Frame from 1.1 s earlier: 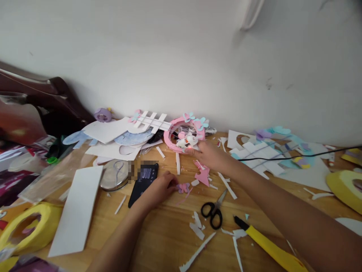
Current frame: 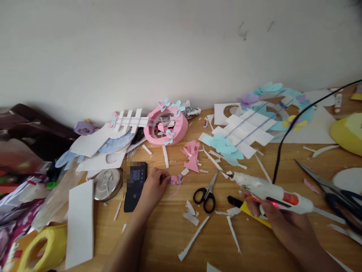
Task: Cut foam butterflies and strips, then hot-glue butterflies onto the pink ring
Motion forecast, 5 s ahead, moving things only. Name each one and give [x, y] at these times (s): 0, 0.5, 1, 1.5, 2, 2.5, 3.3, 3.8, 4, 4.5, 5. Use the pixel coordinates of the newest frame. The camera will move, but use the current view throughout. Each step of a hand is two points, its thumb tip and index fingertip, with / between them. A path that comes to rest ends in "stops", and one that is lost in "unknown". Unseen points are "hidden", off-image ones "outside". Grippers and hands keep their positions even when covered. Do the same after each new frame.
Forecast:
white hot glue gun: [270, 194] [233, 191] [235, 194] [235, 193] [234, 192] [232, 191] stops
small pink and purple foam butterfly: [176, 180] [176, 179] [176, 180] [176, 181] [162, 166] [149, 140] [152, 140] stops
left hand: [169, 176]/[169, 179] [169, 177]/[169, 178] [169, 176]/[170, 176] [170, 179]/[170, 180] [157, 167]/[155, 168] [146, 143]/[143, 145] [151, 143]/[149, 142] [146, 139]/[147, 142] [147, 140]/[148, 142] [151, 141]/[151, 142] [152, 140]/[152, 141]
right hand: [258, 200]/[248, 201] [230, 198]/[231, 200] [230, 200]/[230, 201] [231, 200]/[231, 202] [230, 200]/[231, 201] [232, 199]/[228, 198] [231, 198]/[227, 196] [231, 199]/[228, 199] stops

